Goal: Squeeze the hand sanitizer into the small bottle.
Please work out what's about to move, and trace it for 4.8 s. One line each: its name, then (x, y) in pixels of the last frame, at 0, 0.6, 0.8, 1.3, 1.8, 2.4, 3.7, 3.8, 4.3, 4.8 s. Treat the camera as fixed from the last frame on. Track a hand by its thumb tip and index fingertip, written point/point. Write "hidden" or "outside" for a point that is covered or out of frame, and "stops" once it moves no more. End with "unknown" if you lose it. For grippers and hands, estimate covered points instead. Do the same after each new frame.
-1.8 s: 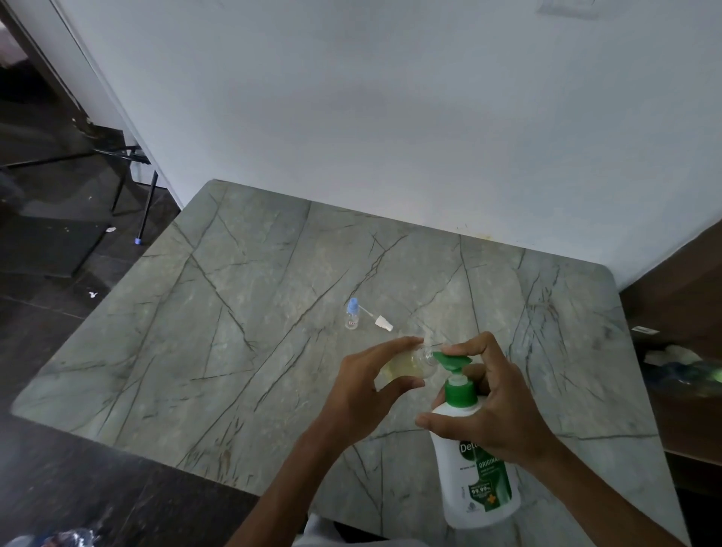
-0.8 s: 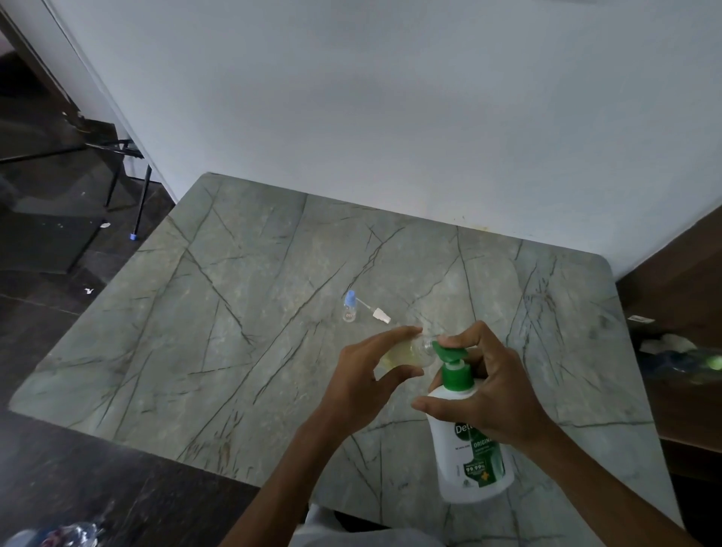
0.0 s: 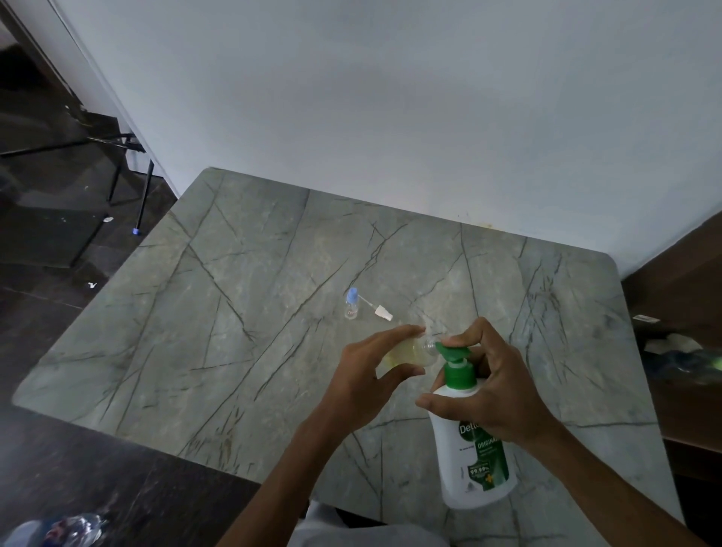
white Dettol pump bottle: (469, 434) (465, 441) (463, 440) (461, 442) (456, 441) (458, 440) (451, 423) stops
left hand: (422, 367)/(419, 325) (414, 366)/(412, 324) (415, 369)/(413, 326) (413, 369)/(411, 328) (410, 367)/(408, 327) (408, 366)/(406, 325) (410, 359)/(406, 317) (409, 357)/(405, 314) (410, 361)/(407, 320) (409, 354)/(405, 313)
right hand: (420, 399)/(447, 346) (417, 411)/(440, 341) (416, 407)/(443, 344) (415, 413)/(437, 342) (410, 406)/(437, 347) (409, 408)/(432, 339) (407, 392)/(432, 333) (406, 395)/(431, 330) (407, 390)/(435, 336) (407, 393)/(433, 329)

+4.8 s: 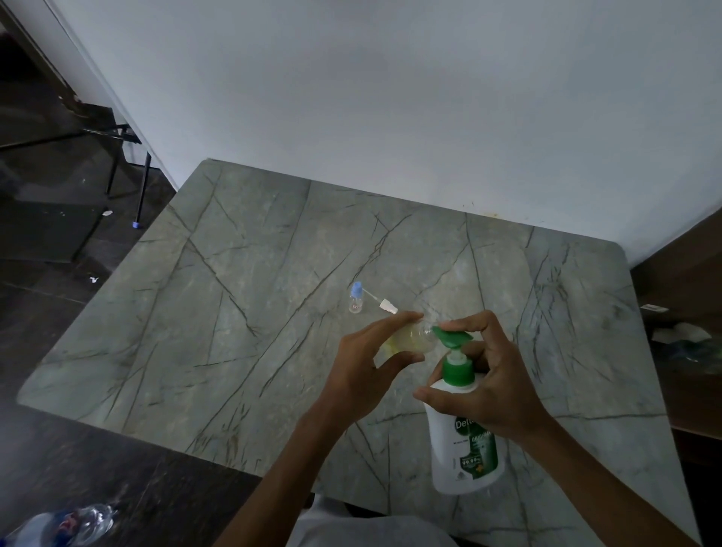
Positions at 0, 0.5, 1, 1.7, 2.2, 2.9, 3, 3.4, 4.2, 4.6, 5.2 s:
white Dettol pump bottle: (463, 425) (466, 426) (467, 432) (464, 435) (467, 438) (470, 443) (469, 443) (470, 440) (466, 443) (469, 453) (467, 448)
left hand: (418, 353)/(414, 310) (421, 355)/(415, 312) (419, 360)/(416, 318) (416, 362)/(414, 320) (421, 364)/(417, 323) (422, 366)/(419, 323) (421, 365)/(420, 323) (423, 364)/(419, 322) (418, 367)/(414, 324) stops
right hand: (418, 394)/(444, 328) (421, 392)/(445, 327) (420, 396)/(445, 336) (417, 405)/(442, 338) (419, 408)/(444, 339) (421, 410)/(446, 340) (420, 409)/(445, 340) (421, 398)/(448, 341) (418, 402)/(438, 341) (419, 408)/(440, 350) (417, 405)/(439, 344)

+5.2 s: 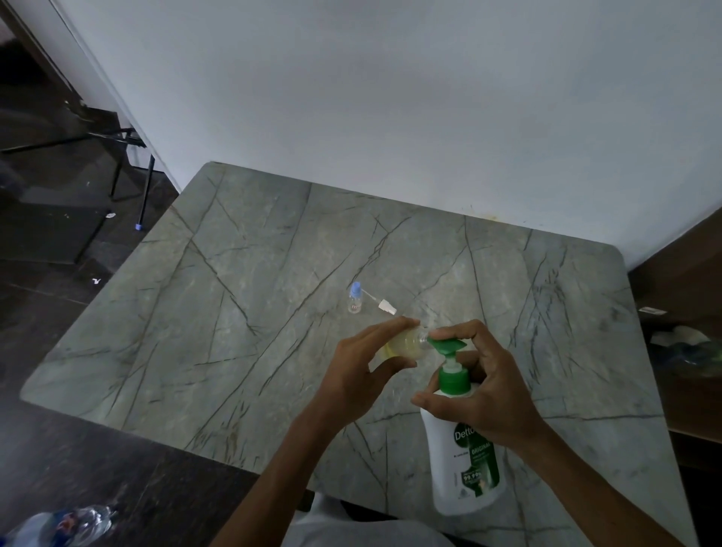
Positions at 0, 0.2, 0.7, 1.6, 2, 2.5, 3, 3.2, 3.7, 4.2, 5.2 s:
white Dettol pump bottle: (460, 440) (460, 440) (458, 439) (458, 442) (452, 440) (454, 443) (452, 444) (453, 441) (450, 437) (450, 433) (447, 429)
right hand: (412, 398)/(434, 338) (414, 396)/(436, 342) (412, 396)/(431, 336) (412, 394)/(432, 341) (411, 392)/(431, 341) (411, 391)/(435, 350) (410, 394)/(430, 342) (411, 389)/(434, 345) (410, 386)/(429, 336) (411, 381)/(429, 334) (410, 379)/(431, 331)

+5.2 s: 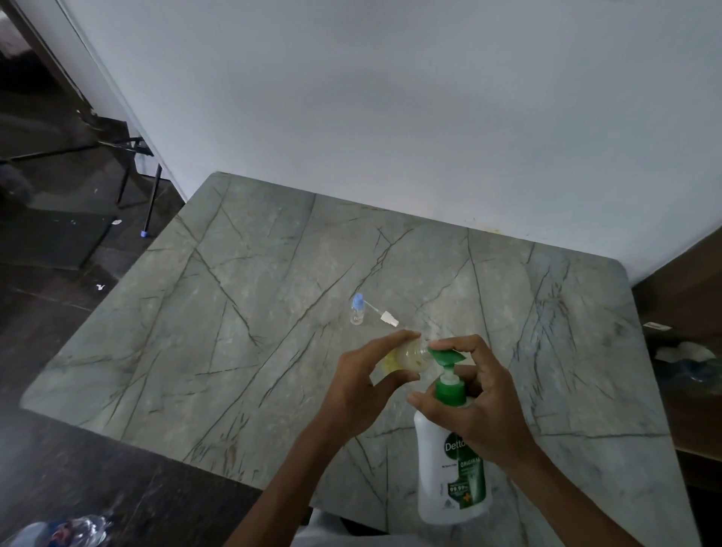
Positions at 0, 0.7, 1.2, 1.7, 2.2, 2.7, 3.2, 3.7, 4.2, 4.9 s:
right hand: (413, 396)/(434, 347) (418, 385)/(429, 349) (429, 373)/(436, 346) (425, 367)/(437, 350) (426, 374)/(437, 353) (425, 379)/(436, 350) (424, 379)/(437, 355) stops

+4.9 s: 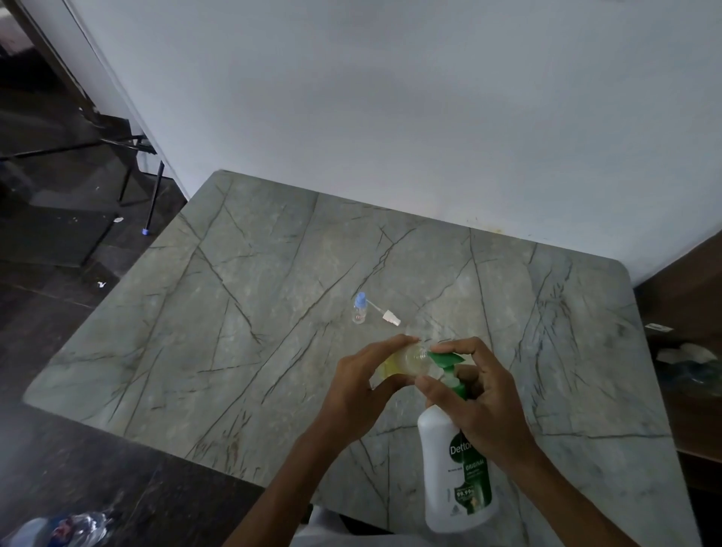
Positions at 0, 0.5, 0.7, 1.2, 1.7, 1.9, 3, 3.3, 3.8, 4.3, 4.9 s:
right hand: (423, 380)/(435, 350) (423, 373)/(439, 357) (423, 379)/(434, 351) (422, 375)/(439, 358) (419, 383)/(432, 356) (422, 380)/(438, 365) (421, 385)/(432, 356) (420, 380)/(437, 366) (418, 386)/(429, 358) (415, 387)/(427, 357) (418, 381)/(432, 361)

